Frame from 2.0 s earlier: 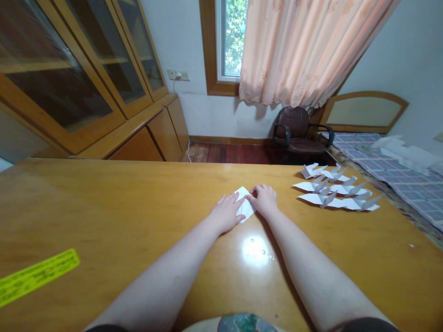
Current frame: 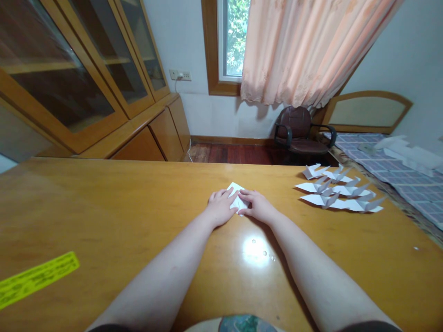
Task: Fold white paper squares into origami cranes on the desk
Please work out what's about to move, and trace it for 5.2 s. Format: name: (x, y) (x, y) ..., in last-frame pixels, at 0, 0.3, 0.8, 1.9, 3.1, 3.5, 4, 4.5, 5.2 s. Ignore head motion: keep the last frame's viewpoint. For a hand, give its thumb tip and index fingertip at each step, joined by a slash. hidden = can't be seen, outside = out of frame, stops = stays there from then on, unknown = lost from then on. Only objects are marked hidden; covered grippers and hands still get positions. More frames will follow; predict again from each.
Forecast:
left hand: (238, 209)/(238, 192) (230, 196)/(220, 182) (229, 195)/(228, 190) (229, 188)/(227, 180) (230, 198)/(229, 187) (228, 199)/(236, 193) (233, 198)/(235, 196) (231, 197)/(229, 200) (234, 199)/(229, 201)
right hand: (238, 213)/(237, 195) (238, 214)/(236, 198) (238, 214)/(234, 205) (242, 204)/(237, 197) (244, 199)/(240, 189) (249, 196)/(242, 195) (243, 206)/(242, 199) (244, 202)/(245, 203) (244, 201)/(246, 204)

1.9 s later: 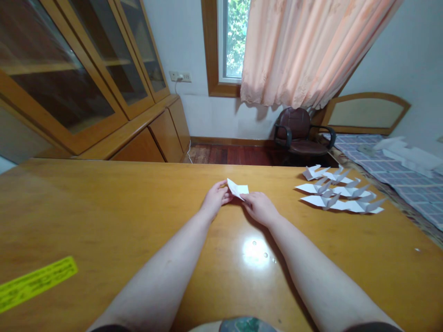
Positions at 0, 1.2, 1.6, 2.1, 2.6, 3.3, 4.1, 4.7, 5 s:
left hand: (229, 189)/(227, 181) (230, 199)/(229, 188) (228, 200)/(236, 194) (233, 199)/(235, 197) (231, 198)/(229, 202) stops
right hand: (243, 206)/(238, 199) (245, 201)/(241, 190) (249, 197)/(242, 196) (243, 208)/(242, 200) (245, 203)/(245, 204) (245, 203)/(246, 205) (243, 203)/(248, 204) stops

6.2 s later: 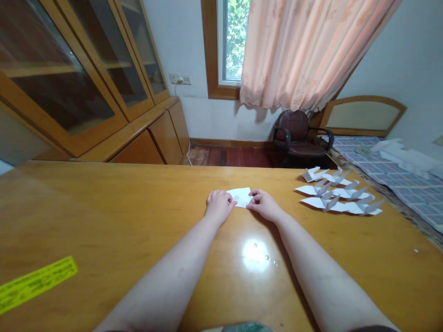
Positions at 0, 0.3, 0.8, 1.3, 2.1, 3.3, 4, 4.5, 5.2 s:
left hand: (236, 202)/(231, 204) (236, 202)/(232, 204) (236, 202)/(232, 204) (236, 202)/(233, 203) (236, 203)/(233, 203) (238, 203)/(233, 202) (238, 205)/(230, 197) (221, 200)/(221, 190) (245, 215)/(236, 198)
right hand: (247, 206)/(249, 208) (247, 206)/(250, 208) (247, 206)/(251, 209) (248, 206)/(251, 208) (259, 203)/(257, 201) (248, 207)/(246, 201) stops

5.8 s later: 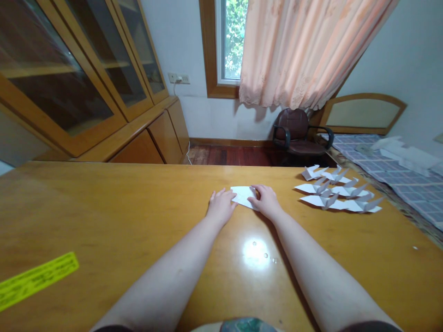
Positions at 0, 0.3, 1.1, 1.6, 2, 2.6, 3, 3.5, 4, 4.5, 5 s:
left hand: (236, 203)/(237, 196) (238, 204)/(238, 199) (241, 207)/(240, 199) (243, 208)/(244, 196) (241, 209)/(243, 196) (244, 217)/(243, 196) (245, 220)/(243, 196) (245, 220)/(243, 195) (244, 220)/(242, 195) (237, 203)/(235, 194) (237, 197)/(238, 191)
right hand: (250, 198)/(251, 188) (251, 197)/(250, 189) (248, 197)/(248, 196) (247, 198)/(245, 197) (246, 205)/(243, 196) (245, 211)/(242, 195) (246, 208)/(243, 195) (247, 206)/(244, 193) (250, 196)/(249, 195) (246, 201)/(248, 193) (246, 198)/(246, 196)

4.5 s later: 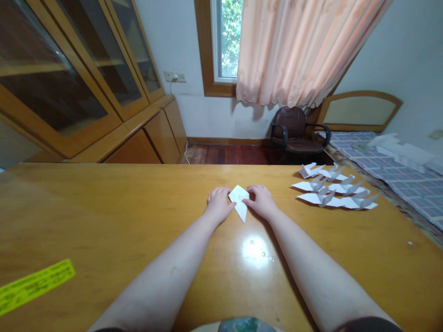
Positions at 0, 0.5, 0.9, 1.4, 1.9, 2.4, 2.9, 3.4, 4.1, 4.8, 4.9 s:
folded white paper square: (239, 201) (239, 203) (242, 206) (243, 205) (243, 207) (243, 207) (243, 211) (243, 208) (241, 211) stops
left hand: (235, 202)/(232, 193) (235, 197)/(235, 190) (237, 194)/(236, 196) (239, 196)/(238, 191) (239, 197)/(241, 198) (237, 194)/(240, 187) (240, 198)/(239, 200) (237, 199)/(233, 192) (240, 198)/(238, 190) (238, 198)/(235, 196) (238, 198)/(236, 195)
right hand: (244, 200)/(245, 192) (243, 198)/(243, 195) (248, 196)/(244, 197) (240, 196)/(245, 200) (246, 192)/(248, 202) (247, 190)/(248, 201) (241, 197)/(244, 202) (245, 193)/(246, 199) (241, 199)/(243, 202) stops

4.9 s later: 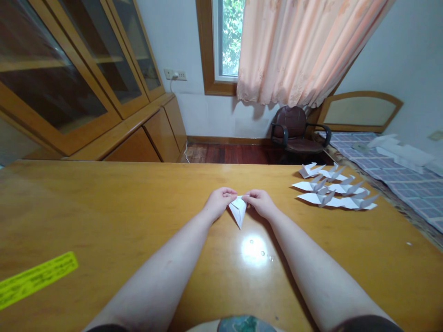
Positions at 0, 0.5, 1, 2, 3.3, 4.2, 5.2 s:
folded white paper square: (238, 209) (243, 205) (241, 202) (242, 199) (242, 199) (243, 203) (235, 196)
left hand: (238, 197)/(236, 195) (235, 195)/(236, 187) (237, 198)/(237, 190) (235, 195)/(236, 185) (234, 195)/(233, 189) (248, 218)/(245, 199) (229, 199)/(219, 183)
right hand: (243, 198)/(245, 203) (247, 193)/(248, 198) (247, 190)/(246, 191) (248, 189)/(250, 189) (250, 188)/(250, 188) (244, 195)/(244, 195) (240, 214)/(241, 188)

